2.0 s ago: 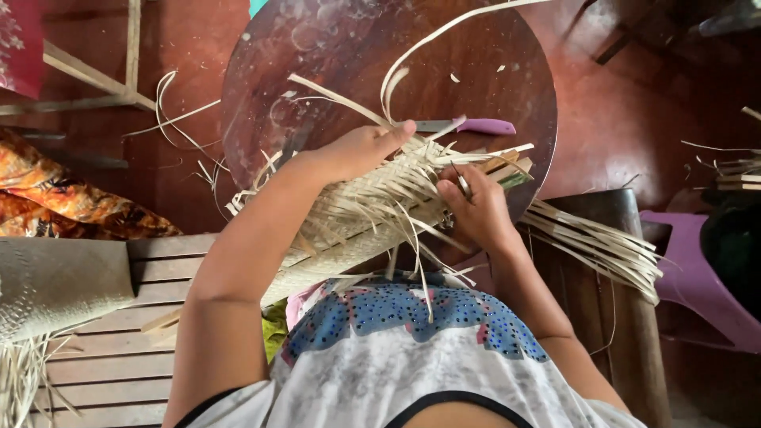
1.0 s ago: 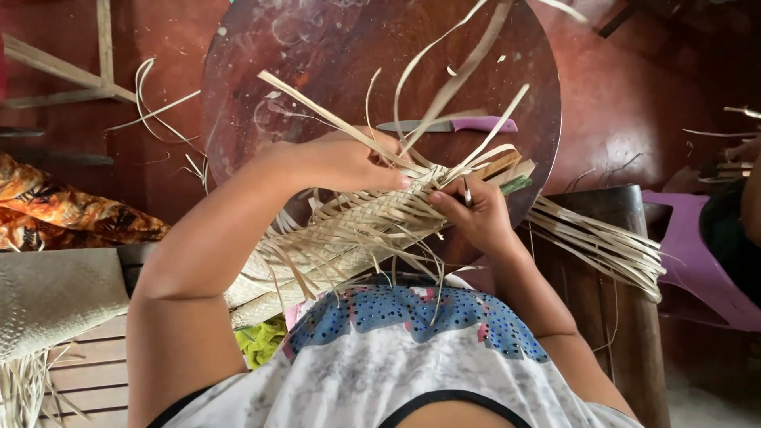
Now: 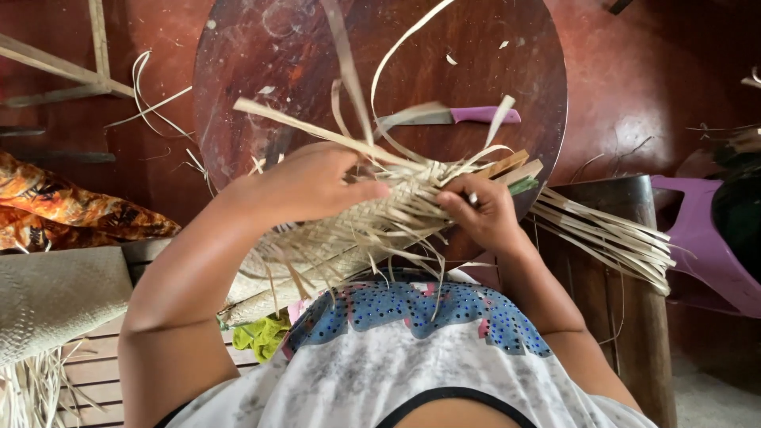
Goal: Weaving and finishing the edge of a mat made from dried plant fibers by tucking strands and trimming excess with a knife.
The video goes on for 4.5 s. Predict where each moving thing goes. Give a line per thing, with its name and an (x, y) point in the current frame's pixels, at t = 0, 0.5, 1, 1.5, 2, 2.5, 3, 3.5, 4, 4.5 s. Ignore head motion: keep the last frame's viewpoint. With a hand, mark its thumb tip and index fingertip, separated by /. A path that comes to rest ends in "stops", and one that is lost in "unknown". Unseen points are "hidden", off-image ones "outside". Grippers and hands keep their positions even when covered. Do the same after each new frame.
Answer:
woven fiber mat with wooden clamp sticks: (354, 232) (329, 237) (324, 234) (315, 238) (324, 241) (312, 247) (313, 252) stops
thin metal weaving tool: (472, 197) (475, 191) (479, 201) (522, 258) (398, 235) (406, 218) (401, 226) (399, 224) (401, 228) (408, 233)
left hand: (380, 194)/(368, 184) (382, 277)/(388, 270) (383, 283)/(385, 277) (381, 284)/(390, 274) (284, 268)/(299, 268) (306, 217)/(316, 199) (312, 211)/(323, 208) (306, 221)/(320, 219) (310, 220)/(312, 229) (325, 219)/(329, 220)
right hand: (437, 194)/(441, 197) (444, 199)/(447, 169) (454, 198)/(459, 197) (489, 222)/(493, 220) (393, 232)/(379, 226) (390, 218)/(390, 212) (380, 226)/(378, 219) (388, 227)/(388, 217) (385, 225)/(389, 217) (395, 221)/(390, 219)

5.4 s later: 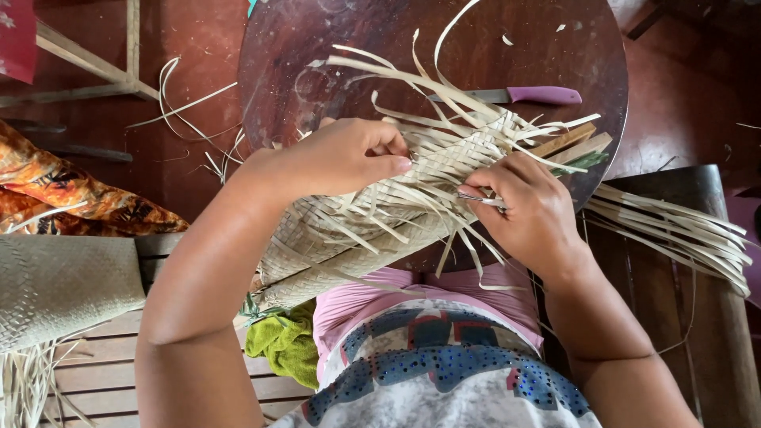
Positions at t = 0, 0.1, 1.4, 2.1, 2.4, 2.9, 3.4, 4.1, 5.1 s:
woven fiber mat with wooden clamp sticks: (378, 216) (379, 216) (379, 215) (397, 199) (428, 192) (443, 187) (443, 188) (447, 188) (453, 184)
thin metal weaving tool: (487, 201) (488, 200) (492, 206) (627, 205) (629, 180) (551, 143) (532, 181) (561, 161) (585, 146)
left hand: (399, 168)/(396, 176) (398, 164)/(392, 186) (388, 162)/(376, 182) (458, 85)/(412, 125) (490, 105)/(472, 107) (486, 130)/(487, 126) (487, 129)/(483, 131) (499, 143)/(493, 135) (511, 143)/(499, 134)
right hand: (469, 185)/(472, 188) (470, 185)/(471, 188) (470, 191)/(477, 195) (582, 197)/(573, 196) (576, 157)/(577, 158) (523, 136)/(536, 121) (507, 166)/(503, 153) (528, 163)/(536, 143) (570, 151)/(571, 138)

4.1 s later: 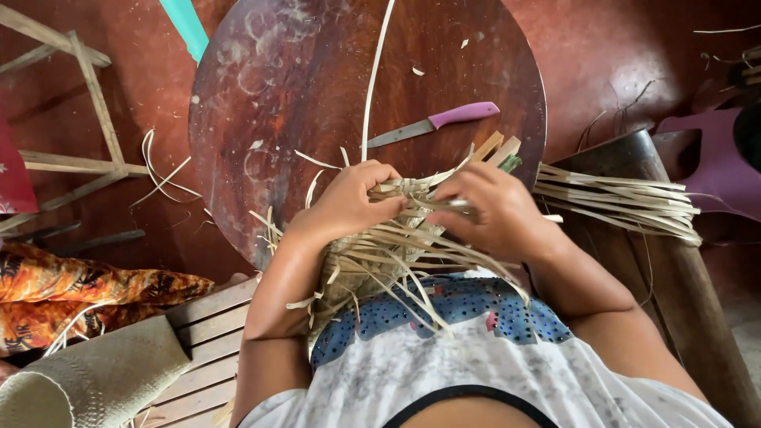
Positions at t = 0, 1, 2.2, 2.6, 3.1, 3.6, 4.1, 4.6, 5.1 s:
thin metal weaving tool: (458, 209) (471, 195) (522, 206) (510, 197) (436, 209) (433, 207) (432, 204) stops
left hand: (405, 205)/(403, 193) (416, 201)/(408, 190) (409, 205)/(405, 193) (408, 209)/(407, 201) (411, 209)/(408, 186) (390, 203)/(397, 201) (366, 241)/(371, 241) (385, 192)/(386, 184) (386, 190)/(380, 184)
right hand: (431, 219)/(435, 198) (459, 204)/(460, 189) (469, 199)/(452, 197) (464, 193)/(451, 194) (434, 197)/(430, 177) (429, 195)/(425, 184) stops

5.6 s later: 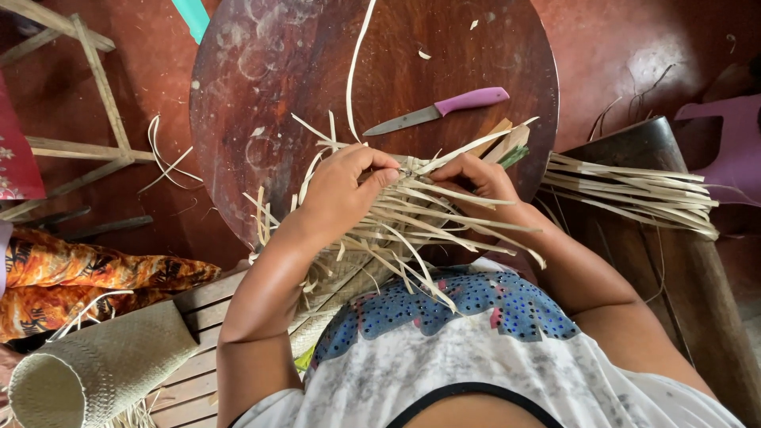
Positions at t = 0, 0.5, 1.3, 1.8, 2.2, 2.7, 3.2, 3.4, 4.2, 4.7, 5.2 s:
woven fiber mat with wooden clamp sticks: (369, 244) (363, 238) (365, 235) stops
thin metal weaving tool: (433, 194) (435, 191) (449, 199) (453, 203) (454, 197) (453, 196) (452, 197) (451, 197) (492, 189) (520, 184) (516, 185)
left hand: (395, 169)/(393, 165) (400, 157)/(390, 135) (412, 167)/(394, 178) (408, 174)/(385, 179) (415, 172)/(397, 178) (406, 169)/(384, 178) (408, 162)/(399, 176) (411, 166)/(401, 181) (419, 179)/(412, 181) stops
right hand: (432, 183)/(429, 173) (435, 178)/(429, 170) (455, 186)/(444, 172) (446, 186)/(441, 177) (449, 184)/(442, 177) (454, 185)/(447, 175) (453, 186)/(439, 173) (454, 188)/(438, 172) (468, 191)/(442, 172) (457, 194)/(445, 175) (474, 192)/(458, 170)

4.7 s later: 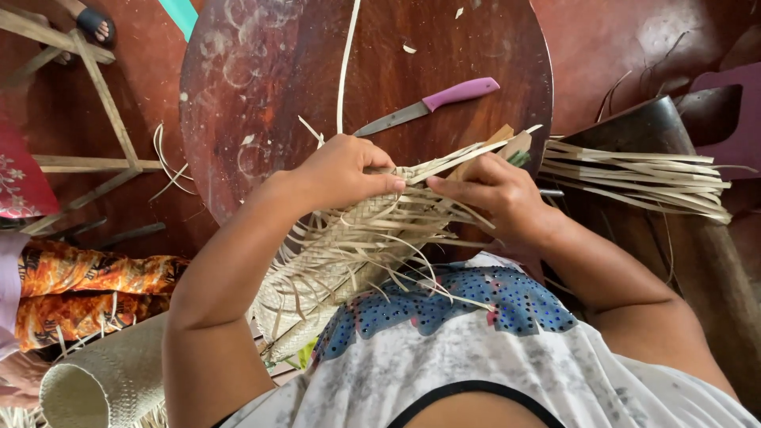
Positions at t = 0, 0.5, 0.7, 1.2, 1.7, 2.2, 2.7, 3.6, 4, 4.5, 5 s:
woven fiber mat with wooden clamp sticks: (354, 244) (353, 245) (350, 248) (353, 251) (348, 254) (358, 252) (356, 244) (339, 245) (338, 255) (341, 260) (346, 260)
thin metal weaving tool: (505, 190) (506, 186) (506, 184) (506, 181) (493, 161) hidden hidden (421, 123) (448, 121) stops
left hand: (401, 191)/(398, 187) (398, 193)/(398, 189) (389, 188)/(392, 190) (381, 218)/(367, 200) (383, 205)/(369, 189) (376, 187)/(366, 176) (372, 185)/(366, 176) (343, 177)/(349, 171) (361, 184)/(358, 151) (362, 184)/(380, 177) (374, 185)/(389, 175)
right hand: (442, 204)/(428, 185) (461, 198)/(443, 178) (498, 195)/(466, 178) (504, 196)/(498, 181) (492, 186)/(484, 172) (491, 196)/(480, 175) (449, 193)/(446, 169) (394, 107)/(385, 106) (391, 187)/(379, 176) (409, 179)/(404, 170) (435, 182)/(430, 166)

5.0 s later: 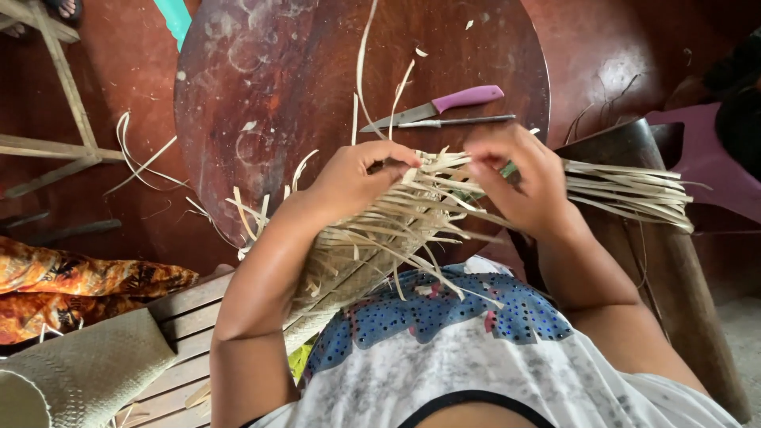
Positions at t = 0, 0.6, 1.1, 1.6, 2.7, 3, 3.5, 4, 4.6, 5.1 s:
woven fiber mat with wooden clamp sticks: (371, 240) (383, 237) (385, 236) (382, 236) (371, 229) (373, 225) stops
left hand: (404, 166)/(419, 157) (421, 183)/(427, 159) (415, 178)/(419, 161) (408, 171)/(412, 154) (416, 137)/(409, 127) (422, 166)/(402, 168) (408, 167)/(403, 165) (414, 162)/(410, 159) (412, 172)/(407, 168) (412, 166)/(403, 172)
right hand: (468, 164)/(465, 148) (467, 156)/(456, 166) (445, 174)/(453, 168) (476, 173)/(485, 170) (441, 170)/(444, 164) (445, 166)/(452, 169) (479, 147)/(481, 146) (441, 168)/(447, 159) (442, 179)/(443, 170) (439, 178)/(442, 155)

